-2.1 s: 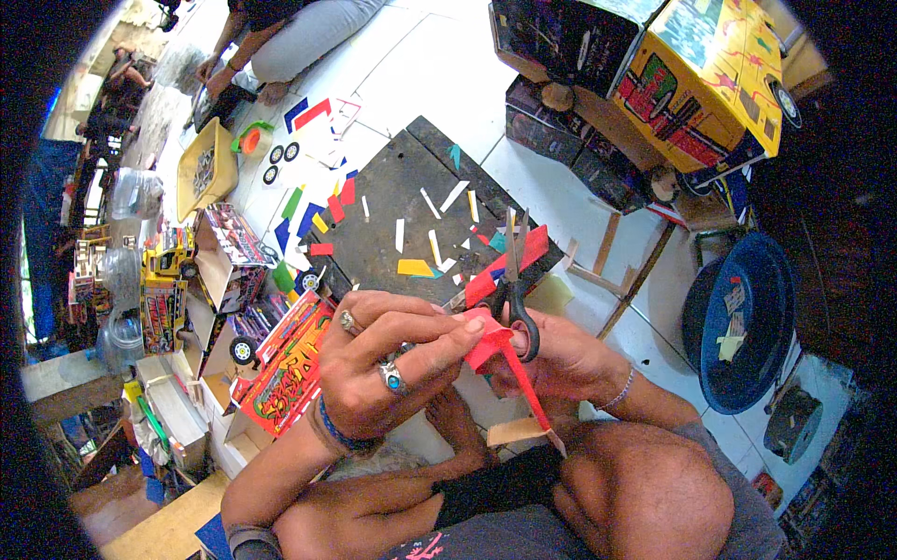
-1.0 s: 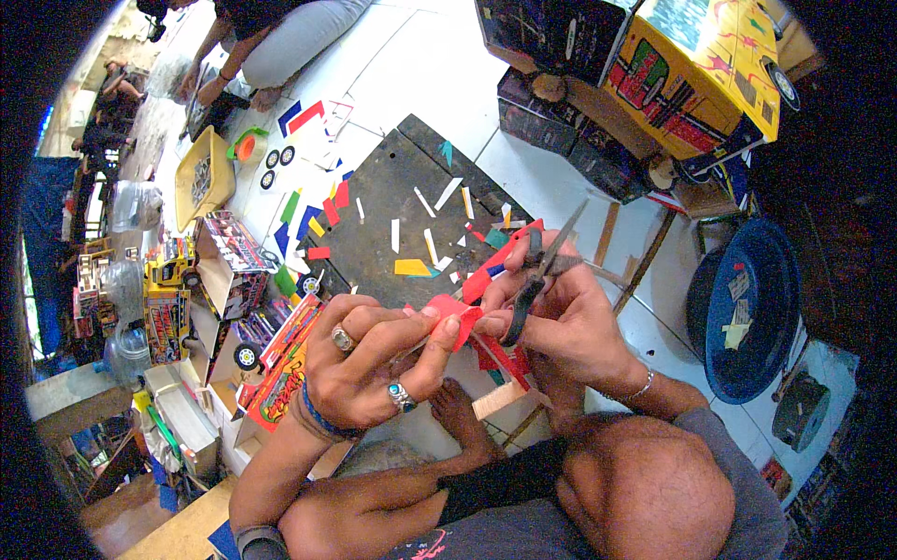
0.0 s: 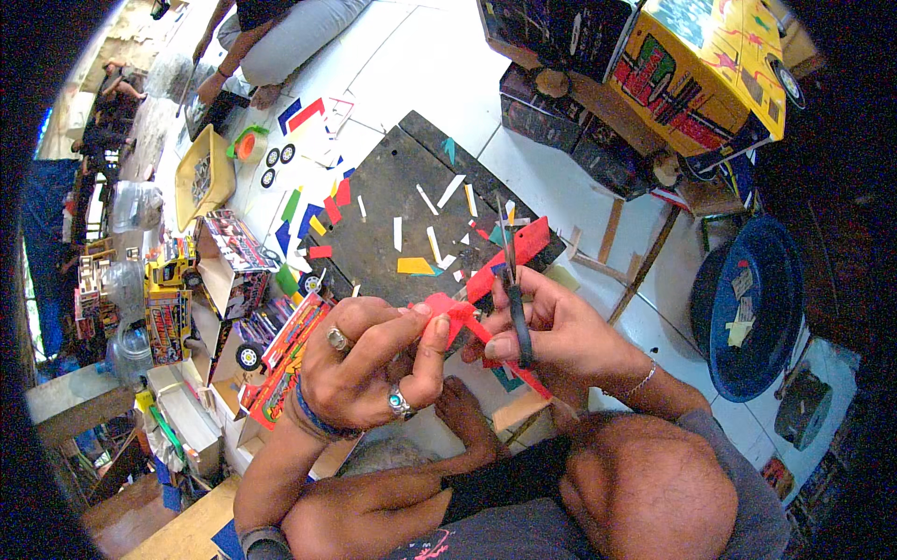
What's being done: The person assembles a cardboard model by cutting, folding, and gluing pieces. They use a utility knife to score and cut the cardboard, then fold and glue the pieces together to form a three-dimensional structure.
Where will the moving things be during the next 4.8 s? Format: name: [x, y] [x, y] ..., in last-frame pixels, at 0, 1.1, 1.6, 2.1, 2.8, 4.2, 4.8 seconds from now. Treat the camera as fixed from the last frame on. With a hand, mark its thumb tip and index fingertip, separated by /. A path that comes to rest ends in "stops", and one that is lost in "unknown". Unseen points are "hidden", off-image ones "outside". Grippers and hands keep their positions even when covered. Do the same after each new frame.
black-handled scissors: [512, 283] [506, 287] [556, 286] [491, 374] [489, 362] [595, 268] [521, 266]
red lettered cardboard piece with wooden ends: [498, 350] [502, 362] [450, 331] [448, 329] [452, 337] [454, 342] [496, 362]
left hand: [421, 331]/[443, 338] [413, 351]/[455, 317] [384, 318]/[395, 294] [394, 325]/[408, 299] [401, 329]/[411, 302] [396, 316]/[405, 295] [428, 349]/[447, 326]
right hand: [487, 349]/[479, 293] [479, 350]/[479, 295] [514, 379]/[526, 323] [521, 441]/[524, 424] [512, 428]/[519, 410] [533, 362]/[517, 325] [478, 339]/[457, 300]

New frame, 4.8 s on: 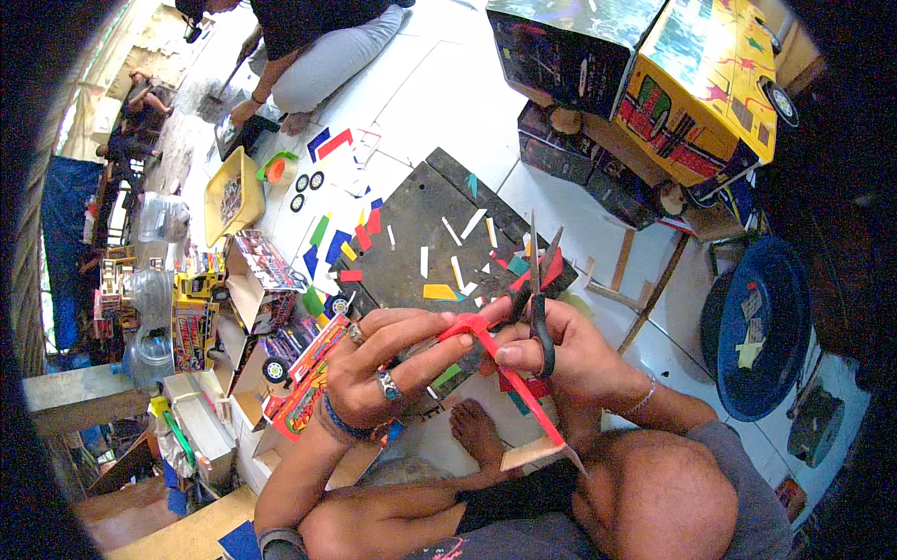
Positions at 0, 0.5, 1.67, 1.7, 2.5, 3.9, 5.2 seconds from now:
black-handled scissors: [535, 291] [542, 298] [537, 291] [536, 292] [521, 291] [523, 298] [505, 299]
red lettered cardboard piece with wooden ends: [512, 375] [521, 370] [544, 366] [543, 364] [542, 358] [536, 370] [527, 371]
left hand: [451, 363]/[470, 342] [453, 346]/[438, 309] [478, 341]/[475, 318] [479, 335]/[473, 314] [486, 332]/[466, 294] [460, 347]/[470, 315] [465, 343]/[452, 312]
right hand: [497, 355]/[478, 321] [502, 353]/[490, 319] [526, 327]/[504, 327] [530, 326]/[506, 325] [541, 326]/[503, 310] [516, 344]/[496, 328] [513, 338]/[465, 339]

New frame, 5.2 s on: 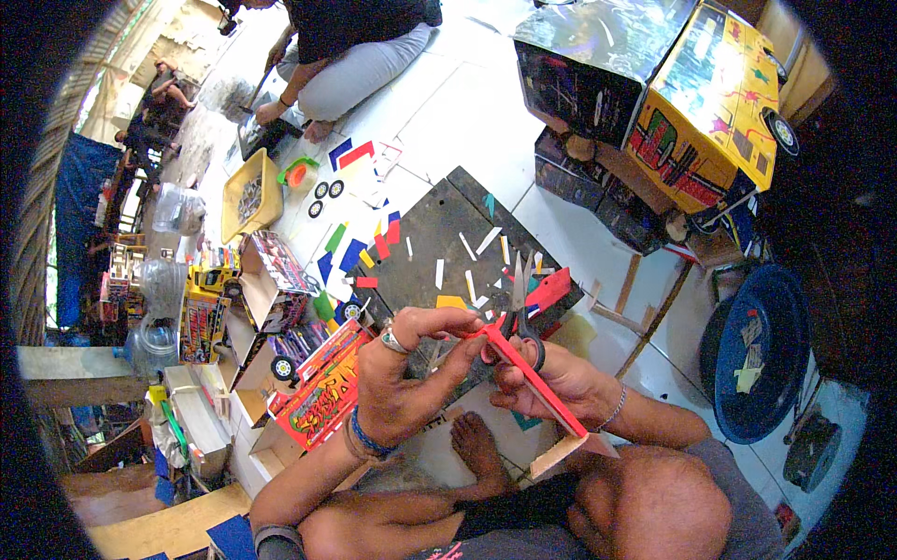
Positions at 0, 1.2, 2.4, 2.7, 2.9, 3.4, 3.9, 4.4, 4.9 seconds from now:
black-handled scissors: [516, 311] [558, 297] [528, 319] [546, 290] [542, 299] [520, 346] [501, 347] [497, 339] [500, 332]
red lettered cardboard piece with wooden ends: [533, 378] [509, 334] [532, 377] [522, 360] [524, 371] [485, 340] [483, 339] [478, 331] [475, 328]
left hand: [476, 349]/[466, 318] [492, 345]/[490, 306] [463, 380]/[477, 363] [463, 367]/[462, 321] [465, 374]/[474, 339] [449, 347]/[453, 320] [451, 349]/[454, 326] [446, 339]/[448, 319] [444, 337]/[443, 318]
right hand: [521, 347]/[475, 346] [508, 320]/[512, 304] [506, 369]/[494, 347] [507, 351]/[493, 331] [509, 365]/[493, 349] [531, 374]/[532, 321] [522, 375]/[543, 329] [523, 371]/[546, 331] [530, 366]/[552, 330]

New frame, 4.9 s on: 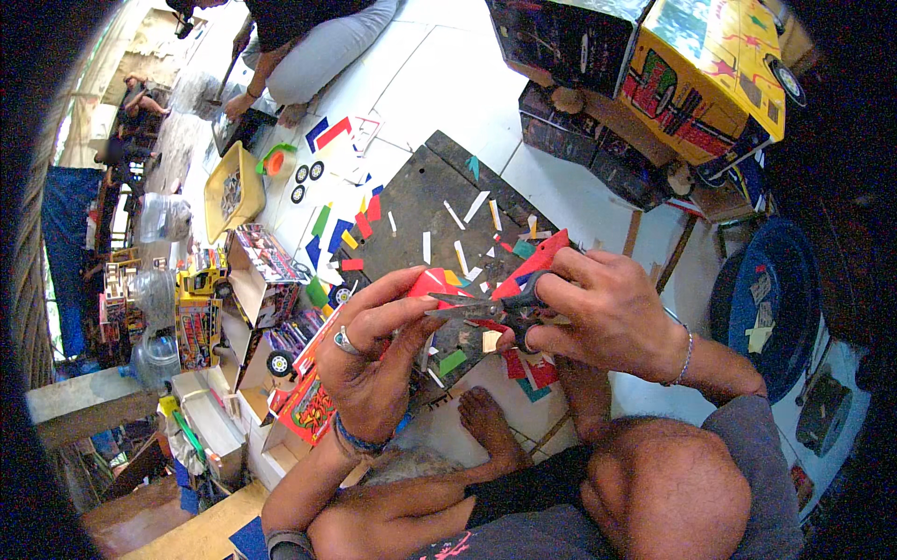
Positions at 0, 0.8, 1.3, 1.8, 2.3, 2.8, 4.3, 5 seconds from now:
black-handled scissors: [495, 308] [506, 303] [523, 279] [536, 297] [528, 298] [532, 292] [517, 328] [637, 278]
red lettered cardboard piece with wooden ends: [465, 308] [478, 314] [499, 326] [494, 330] [493, 328] [499, 337] [499, 276] [406, 264]
left hand: [432, 321]/[427, 302] [440, 325]/[435, 305] [449, 342]/[443, 318] [464, 351]/[456, 333] [475, 355]/[447, 310] [478, 355]/[457, 321] [475, 283]/[479, 273] [344, 230]/[363, 218]
right hand: [532, 343]/[553, 302] [543, 331]/[559, 288] [498, 338]/[476, 318] [500, 349]/[477, 320] [493, 337]/[472, 315] [498, 340]/[479, 328] [492, 293]/[498, 282] [623, 305]/[623, 298]

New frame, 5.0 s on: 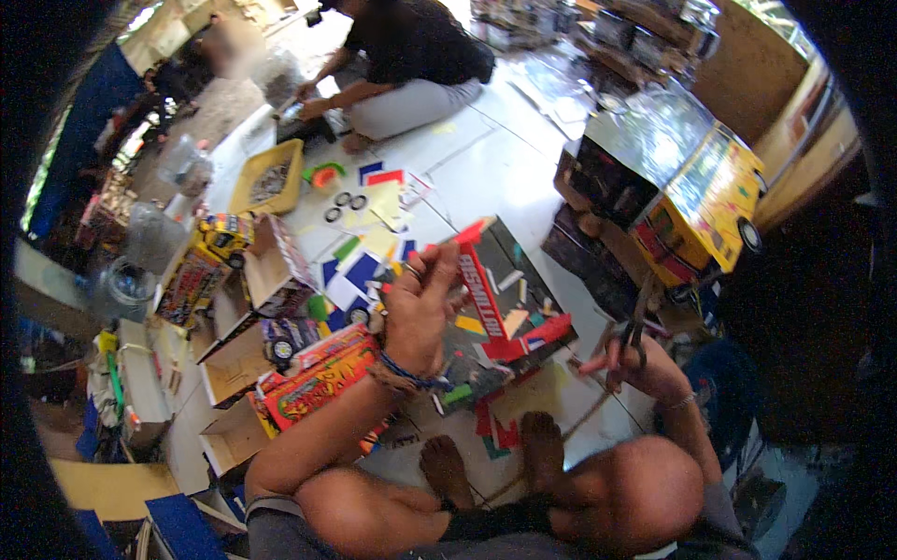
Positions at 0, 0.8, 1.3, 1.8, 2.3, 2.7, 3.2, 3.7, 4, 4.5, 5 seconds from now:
black-handled scissors: [634, 329] [602, 393] [612, 435] [618, 415] [574, 273] [591, 271] [531, 299] hidden hidden hidden hidden
red lettered cardboard piece with wooden ends: [479, 294] [525, 338] [528, 327] [482, 326] [512, 327] [510, 325] [445, 317] [489, 317] [471, 315] [473, 316] [474, 306]
left hand: [447, 252]/[457, 251] [539, 290]/[547, 296] [535, 285]/[543, 275] [489, 287]/[491, 282] [550, 332]/[538, 298] [549, 348]/[537, 297] [487, 295]/[494, 242] [456, 330]/[499, 281] [453, 333]/[500, 281] [457, 333]/[504, 280] [450, 334]/[498, 268]
right hand: [601, 374]/[598, 372] [591, 410]/[607, 410] [583, 461]/[576, 463] [593, 453]/[581, 456] [535, 330]/[538, 329] [552, 319]/[543, 317] [504, 267]/[523, 277] [506, 287]/[498, 327] [504, 309]/[498, 326] [515, 333]/[500, 326] [508, 330]/[508, 307]

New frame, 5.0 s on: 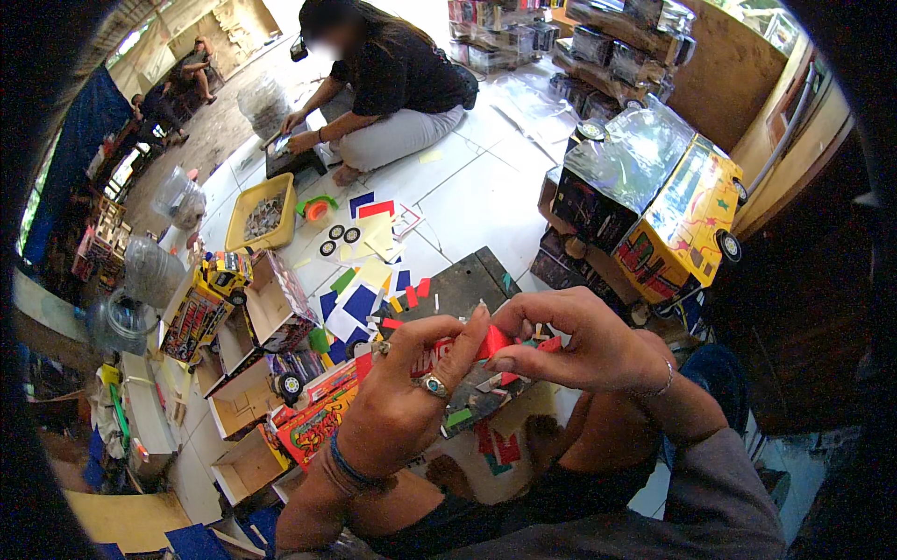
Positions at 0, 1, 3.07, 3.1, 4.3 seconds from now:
black-handled scissors: hidden hidden [488, 328] [490, 328] [509, 355]
red lettered cardboard piece with wooden ends: [469, 347] [469, 319] [441, 327] [441, 326] [473, 337]
left hand: [450, 371]/[488, 315] [448, 344]/[469, 284] [421, 267]/[434, 255] [420, 265]/[432, 253] [432, 299]/[445, 263]
right hand: [500, 367]/[499, 346] [499, 311]/[478, 308] [510, 345]/[507, 327] [509, 344]/[506, 327] [517, 398]/[536, 372]

